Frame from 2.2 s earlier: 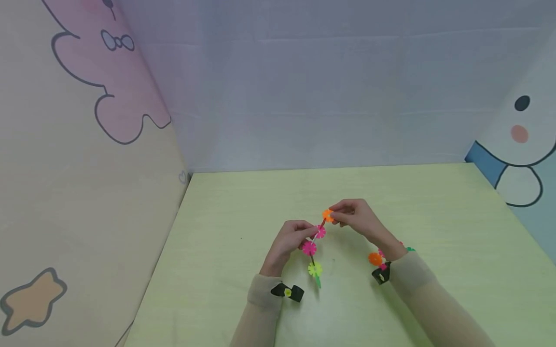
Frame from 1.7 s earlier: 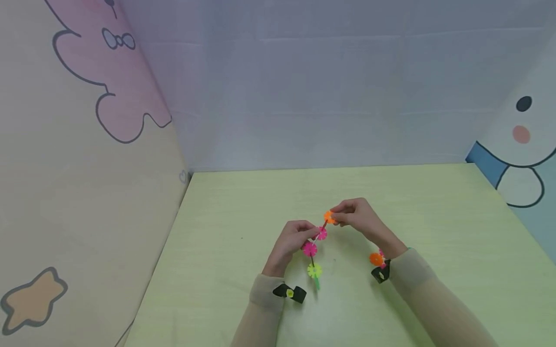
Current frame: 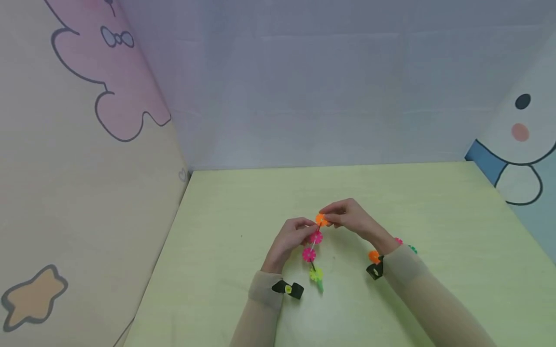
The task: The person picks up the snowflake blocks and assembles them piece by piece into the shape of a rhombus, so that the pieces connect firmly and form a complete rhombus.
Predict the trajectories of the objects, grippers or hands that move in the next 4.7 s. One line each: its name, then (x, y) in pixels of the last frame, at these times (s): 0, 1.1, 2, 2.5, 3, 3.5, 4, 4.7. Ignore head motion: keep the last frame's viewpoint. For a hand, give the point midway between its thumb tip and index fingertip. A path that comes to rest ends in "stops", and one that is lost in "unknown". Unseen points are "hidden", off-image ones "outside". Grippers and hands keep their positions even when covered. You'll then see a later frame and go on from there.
pink snowflake block: (398, 242) (398, 242) (398, 242) (398, 243) (394, 238) (372, 230) (345, 228) (328, 230)
right hand: (320, 216) (334, 217) (387, 239) (395, 244) (392, 239) (371, 232) (345, 230) (326, 232)

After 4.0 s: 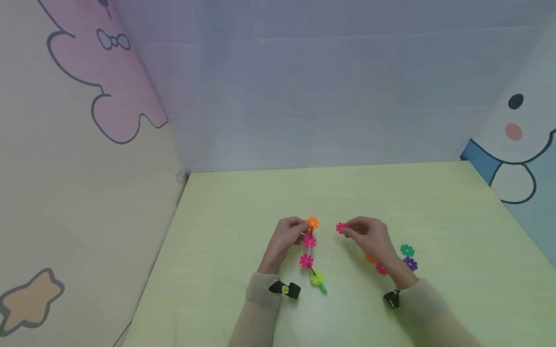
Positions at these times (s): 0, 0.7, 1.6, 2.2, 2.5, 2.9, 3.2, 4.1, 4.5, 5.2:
pink snowflake block: (341, 227) (325, 230) (322, 229) (320, 228) stops
right hand: (341, 230) (323, 232) (320, 231) (317, 231) (317, 232) (318, 235) (318, 235) (318, 235) (320, 238) (355, 232)

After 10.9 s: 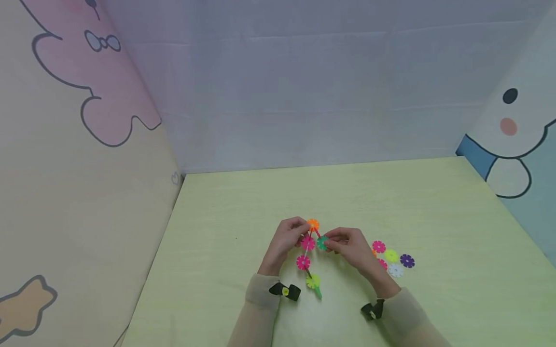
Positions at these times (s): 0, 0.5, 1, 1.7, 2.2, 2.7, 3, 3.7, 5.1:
right hand: (323, 241) (323, 241) (322, 240) (322, 239) (323, 238) (323, 237) (323, 238) (328, 239) (403, 259)

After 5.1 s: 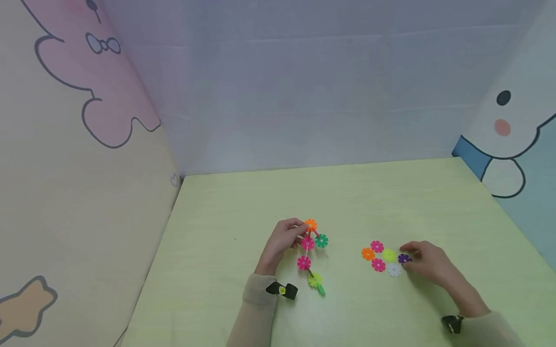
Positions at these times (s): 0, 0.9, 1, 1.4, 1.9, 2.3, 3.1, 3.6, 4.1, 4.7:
purple snowflake block: (404, 258) (406, 258) (406, 258) (400, 251) (359, 241) (336, 241) (329, 239) stops
right hand: (401, 258) (405, 259) (405, 258) (399, 251) (359, 245) (336, 246) (328, 244) stops

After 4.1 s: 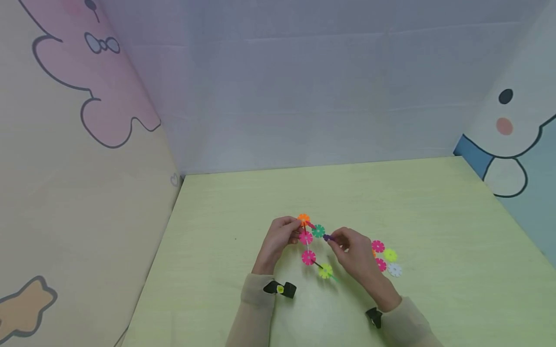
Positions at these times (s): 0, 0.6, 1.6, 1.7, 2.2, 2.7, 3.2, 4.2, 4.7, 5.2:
green snowflake block: (319, 231) (319, 232) (319, 233) (320, 234) (319, 235) (318, 234) (316, 232) (306, 235) stops
purple snowflake block: (328, 237) (328, 236) (328, 238) (329, 239) (327, 238) (327, 237) (324, 234) (314, 232) (314, 230) (312, 228)
right hand: (328, 242) (326, 240) (325, 243) (325, 243) (323, 242) (324, 242) (323, 238) (313, 233) (311, 231) (334, 225)

